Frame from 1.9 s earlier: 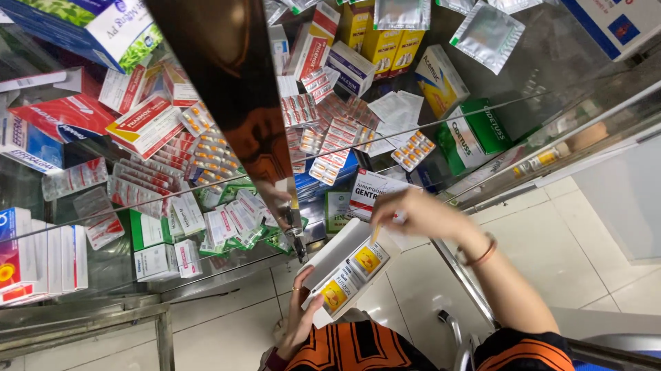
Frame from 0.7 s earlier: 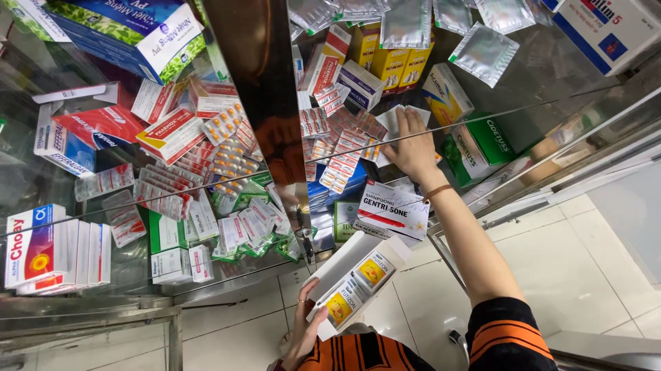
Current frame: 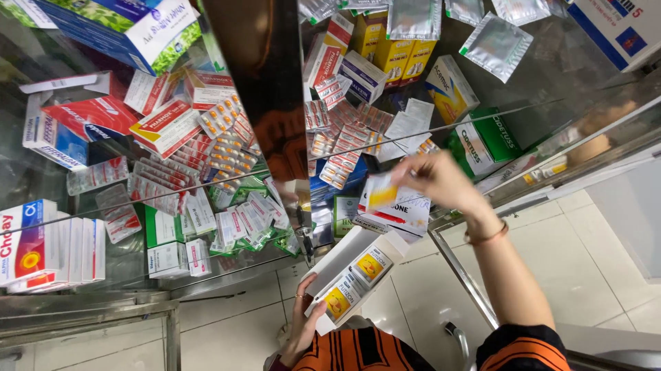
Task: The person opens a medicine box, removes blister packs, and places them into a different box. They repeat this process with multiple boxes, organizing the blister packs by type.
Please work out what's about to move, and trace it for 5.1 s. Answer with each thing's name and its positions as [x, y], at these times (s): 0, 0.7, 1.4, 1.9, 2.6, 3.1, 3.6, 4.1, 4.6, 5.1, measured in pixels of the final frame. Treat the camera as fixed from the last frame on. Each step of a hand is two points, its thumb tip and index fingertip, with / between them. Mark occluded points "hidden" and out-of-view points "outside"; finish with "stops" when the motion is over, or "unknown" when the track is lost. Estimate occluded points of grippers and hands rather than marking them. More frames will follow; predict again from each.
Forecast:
white and yellow sachet: [382, 192] [368, 260] hidden hidden hidden hidden hidden hidden hidden hidden
pair of white and yellow sachets: [406, 132] [406, 132] [405, 136] [394, 224] [373, 268] [362, 276] hidden hidden hidden hidden
white and yellow sachet: [390, 149] [390, 149] [390, 149] [390, 149] [390, 149] [390, 149] [396, 145] [416, 154] [380, 258] [376, 253]
right hand: [399, 183]/[394, 178] [355, 289]/[361, 286] [409, 153]/[413, 131] [407, 209]/[405, 204] [383, 264]/[384, 260] [363, 282]/[365, 272] [404, 153]/[402, 144] [427, 157]/[434, 150] [395, 259]/[388, 249] [399, 261]/[393, 255]

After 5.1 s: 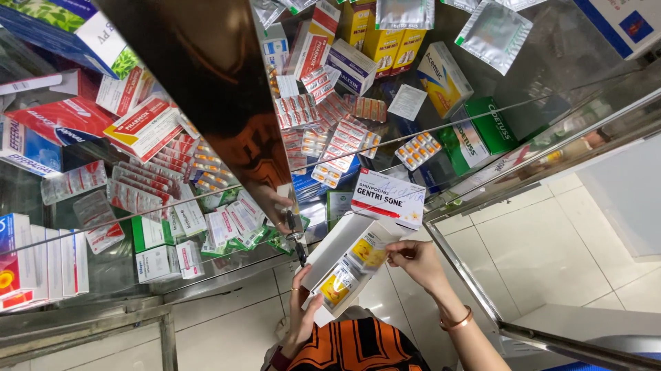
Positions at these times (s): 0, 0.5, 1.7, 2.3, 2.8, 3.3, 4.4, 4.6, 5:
white and orange Futizon box: [349, 266] [347, 266] [344, 268] [350, 272] [350, 276] [355, 292] [351, 289] [344, 303] [336, 296]
white and yellow sachet: [407, 102] [407, 102] [407, 111] [352, 277] hidden hidden hidden hidden hidden
left hand: [320, 296]/[308, 266] [319, 295]/[306, 266] [319, 296]/[306, 269] [323, 297]/[312, 268] [317, 307]/[308, 272] [305, 319]/[310, 280] [311, 306]/[295, 285] [301, 300]/[304, 281] [284, 297]/[298, 282]
right hand: [393, 255]/[387, 249] [385, 255]/[379, 246] [418, 109]/[422, 111] [366, 269]/[364, 266] [417, 232]/[417, 228] [402, 266]/[391, 258] [397, 293]/[391, 268] [393, 302]/[388, 302] [375, 312]/[382, 294]

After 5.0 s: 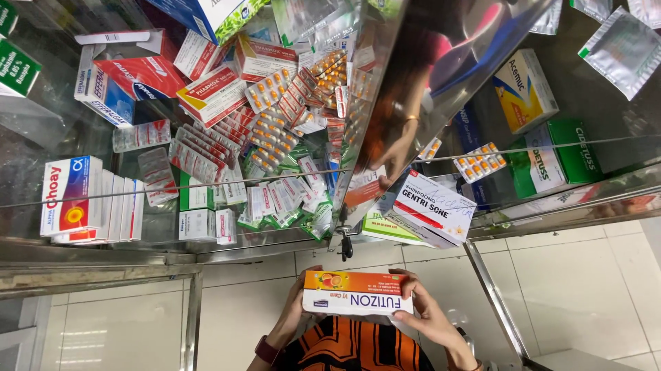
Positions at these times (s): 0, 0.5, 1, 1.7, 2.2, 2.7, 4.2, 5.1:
white and orange Futizon box: [357, 293] [318, 297] [238, 239] [235, 212] [236, 210] [239, 308] [172, 203] [172, 203]
red and white Pharmox box: [198, 56] [198, 56] [198, 56] [198, 56] [198, 56] [198, 56] [198, 56] [196, 37]
left hand: [306, 282]/[321, 270] [258, 293]/[266, 268] [181, 264]/[174, 232] [192, 225]/[176, 204] [189, 228]/[187, 207] [231, 353]/[211, 308] [283, 259]/[267, 250] [217, 67]/[184, 38]
right hand: [395, 317]/[405, 301] [359, 328]/[357, 286] [286, 263]/[280, 207] [288, 214]/[278, 195] [280, 224]/[277, 200] [298, 302]/[291, 266] [336, 298]/[336, 282] [374, 289]/[370, 276]

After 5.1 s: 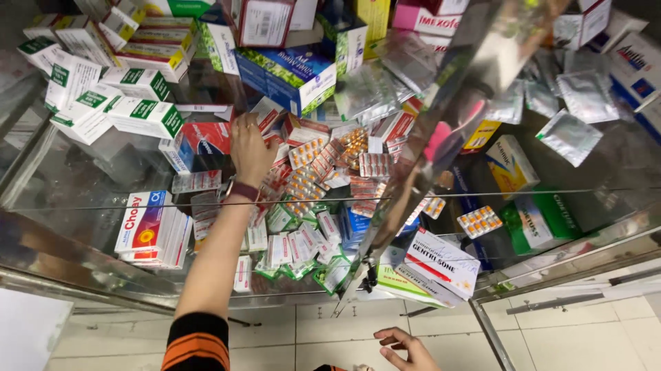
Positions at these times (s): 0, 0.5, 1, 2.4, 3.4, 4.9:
red and white Pharmox box: [265, 115] [268, 141] [288, 297] [319, 337] [354, 348] [358, 357]
left hand: [273, 136]/[255, 114] [261, 156]/[253, 137] [284, 317]/[270, 310] [323, 358]/[301, 317] outside/[355, 320] outside/[357, 330]
right hand: [382, 349]/[378, 335] [363, 355]/[358, 344] [319, 307]/[312, 304] [334, 327]/[333, 323] [361, 352]/[350, 346] [443, 244]/[468, 244]

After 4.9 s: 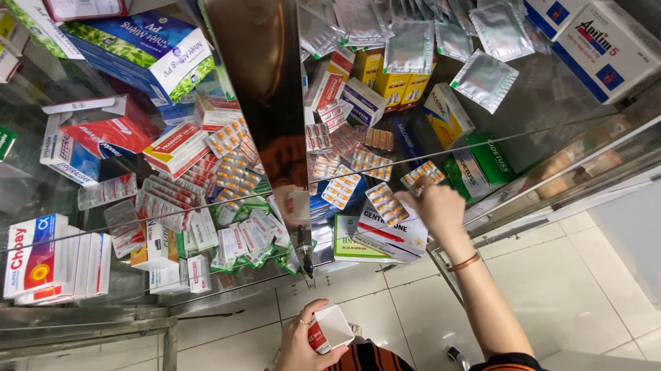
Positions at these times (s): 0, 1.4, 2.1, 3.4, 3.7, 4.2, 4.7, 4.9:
red and white Pharmox box: [329, 330] [326, 325] [328, 323] [328, 323] [328, 323] [323, 318] stops
blister pack of orange capsules: [423, 177] [398, 201] [388, 196] [384, 195] [378, 192] [376, 206] [337, 300] [335, 304]
blister pack of orange capsules: [386, 203] [394, 203] [388, 198] [385, 197] [379, 194] [379, 210] [337, 306] [335, 308]
left hand: [343, 346]/[328, 301] [341, 341]/[323, 298] [343, 340]/[326, 296] [341, 339]/[324, 295] [342, 338]/[324, 295] [338, 332]/[318, 291] [346, 325]/[319, 289] [346, 325]/[320, 289]
right hand: [397, 196]/[421, 191] [422, 195]/[423, 191] [383, 212]/[403, 188] [377, 205]/[402, 191] [375, 204]/[392, 182] [381, 219]/[389, 198] [351, 302]/[344, 284] [340, 309]/[335, 287]

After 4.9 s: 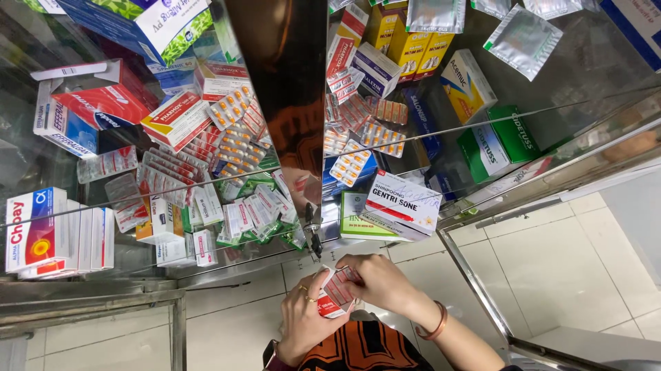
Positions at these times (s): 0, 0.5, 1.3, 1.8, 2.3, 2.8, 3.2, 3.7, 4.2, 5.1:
red and white Pharmox box: [333, 296] [320, 294] [317, 291] [311, 287] [316, 286] [351, 292] [364, 297] [359, 293] [346, 289] [353, 287]
blister pack of orange capsules: [342, 285] [398, 208] [413, 191] [423, 181] [423, 181] [423, 181] [423, 181] [417, 186] [424, 206] [365, 281]
red and silver blister pack: [330, 108] hidden hidden hidden hidden [372, 263] [368, 281] hidden hidden hidden
left hand: [351, 304]/[326, 269] [338, 304]/[308, 270] [333, 299]/[303, 267] [328, 295]/[297, 264] [333, 295]/[302, 264] [367, 305]/[342, 262] [381, 309]/[355, 262] [377, 308]/[351, 262] [365, 303]/[337, 261] [369, 298]/[344, 258]
right hand: [345, 288]/[340, 266] [411, 209]/[412, 191] [327, 103]/[322, 72] [366, 110]/[384, 95] [337, 88]/[343, 57] [389, 252]/[382, 247] [392, 282]/[383, 274] [405, 199]/[404, 186] [421, 212]/[414, 199] [353, 272]/[359, 257]

